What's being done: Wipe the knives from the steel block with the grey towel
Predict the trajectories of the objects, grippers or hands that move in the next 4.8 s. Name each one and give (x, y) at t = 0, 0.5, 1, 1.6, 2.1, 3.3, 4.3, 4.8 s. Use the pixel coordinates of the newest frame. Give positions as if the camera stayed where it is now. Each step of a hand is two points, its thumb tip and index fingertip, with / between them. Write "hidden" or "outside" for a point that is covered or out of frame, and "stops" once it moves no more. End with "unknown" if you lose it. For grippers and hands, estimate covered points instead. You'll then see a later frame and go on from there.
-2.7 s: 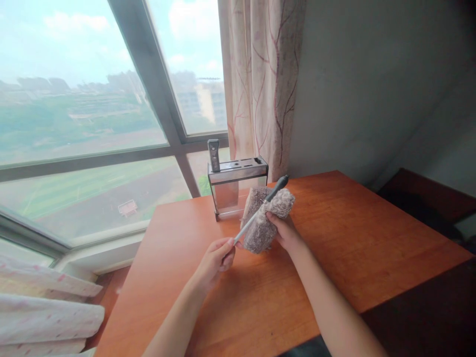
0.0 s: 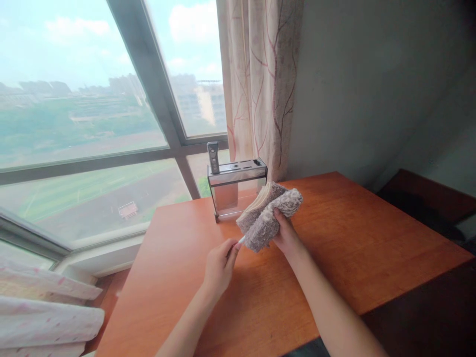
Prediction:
honing steel with dark handle: (246, 236) (247, 244) (253, 223) (252, 227) (250, 234) (253, 232) (256, 224) (259, 235)
fluffy grey towel: (268, 215) (266, 215) (264, 216) (264, 216) (265, 216) (264, 218) (275, 209) (278, 213)
left hand: (240, 247)/(241, 253) (245, 245)/(248, 260) (238, 247)/(240, 246) (241, 245)/(242, 252) (244, 244)/(243, 250) (243, 245)/(245, 260) (237, 247)/(238, 241) (247, 250)/(249, 256)
right hand: (274, 210)/(271, 202) (276, 210)/(270, 203) (275, 211)/(269, 206) (273, 212)/(271, 204) (274, 211)/(271, 204) (273, 212)/(272, 206) (289, 203)/(280, 198) (289, 206)/(279, 200)

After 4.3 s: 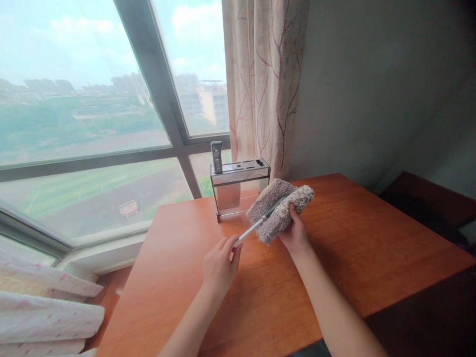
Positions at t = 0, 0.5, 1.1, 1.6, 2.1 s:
honing steel with dark handle: (258, 224) (261, 235) (256, 229) (266, 248) (255, 233)
fluffy grey towel: (278, 209) (281, 214) (276, 213) (286, 216) (277, 213)
left hand: (240, 247)/(240, 241) (249, 250)/(251, 256) (238, 244)/(238, 244) (258, 257)/(262, 274) (243, 246)/(244, 251)

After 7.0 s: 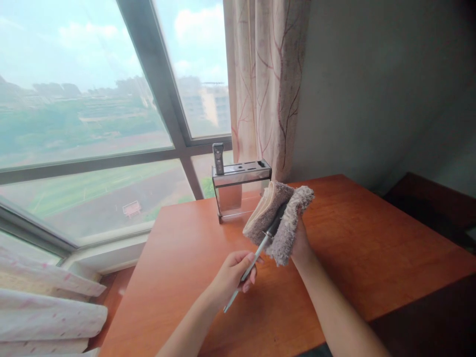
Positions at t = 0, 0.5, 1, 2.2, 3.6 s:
honing steel with dark handle: (260, 249) (258, 239) (259, 241) (259, 232) (259, 232)
fluffy grey towel: (279, 220) (276, 220) (275, 221) (273, 223) (270, 225)
left hand: (255, 253)/(262, 264) (255, 252)/(252, 258) (254, 253)/(255, 261) stops
right hand: (298, 208)/(274, 205) (290, 210)/(278, 205) (292, 210)/(274, 207) (282, 214)/(276, 208) (278, 219)/(275, 213)

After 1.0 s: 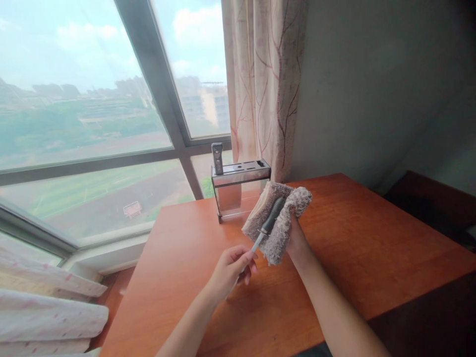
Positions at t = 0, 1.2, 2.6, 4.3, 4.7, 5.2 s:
honing steel with dark handle: (259, 241) (259, 231) (259, 232) (260, 231) (251, 229) (247, 229)
fluffy grey towel: (275, 220) (273, 223) (270, 225) (266, 234) (259, 233) (260, 229)
left hand: (254, 252)/(256, 261) (249, 246)/(252, 262) (249, 247)/(252, 262) (251, 249)/(252, 257) (247, 244)/(245, 259) (245, 241)/(246, 254)
right hand: (292, 209)/(274, 207) (282, 213)/(276, 207) (278, 219)/(275, 213) (273, 218)/(264, 225) (263, 223)/(261, 221) (256, 225)/(259, 220)

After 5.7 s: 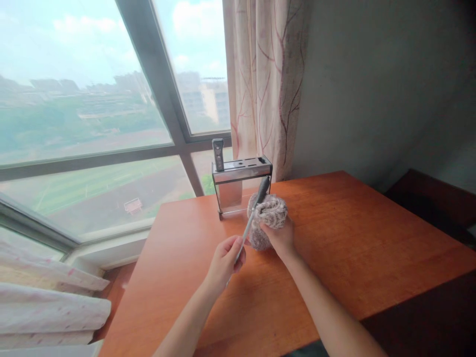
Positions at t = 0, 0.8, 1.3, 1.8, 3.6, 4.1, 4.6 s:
honing steel with dark handle: (248, 227) (253, 226) (252, 225) (247, 226) (260, 231) (261, 238) (259, 238)
fluffy grey towel: (266, 219) (261, 228) (264, 223) (266, 219) (282, 213) (284, 213) hidden
left hand: (244, 239)/(250, 247) (245, 242)/(247, 247) (244, 241)/(245, 246) (244, 240)/(245, 246) (249, 249)/(252, 247) (253, 249)/(261, 257) (255, 251)/(253, 258)

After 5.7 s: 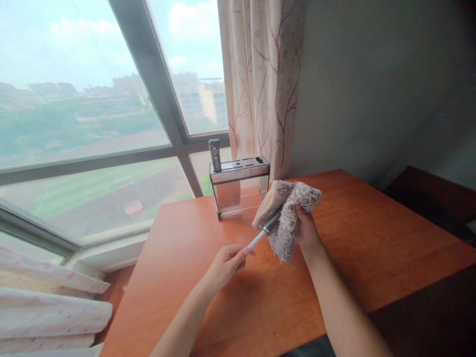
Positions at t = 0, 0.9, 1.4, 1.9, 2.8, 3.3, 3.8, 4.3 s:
honing steel with dark handle: (259, 237) (260, 240) (261, 239) (258, 243) (257, 247) (248, 230) (247, 233) (232, 227)
fluffy grey towel: (285, 216) hidden hidden (274, 219) (266, 227) (262, 221) (254, 233) (258, 232)
left hand: (249, 249)/(254, 258) (253, 252)/(253, 260) (253, 251)/(253, 260) (254, 250)/(257, 260) (254, 251)/(254, 275) (245, 245)/(247, 240) (247, 244)/(248, 254) (232, 236)/(239, 235)

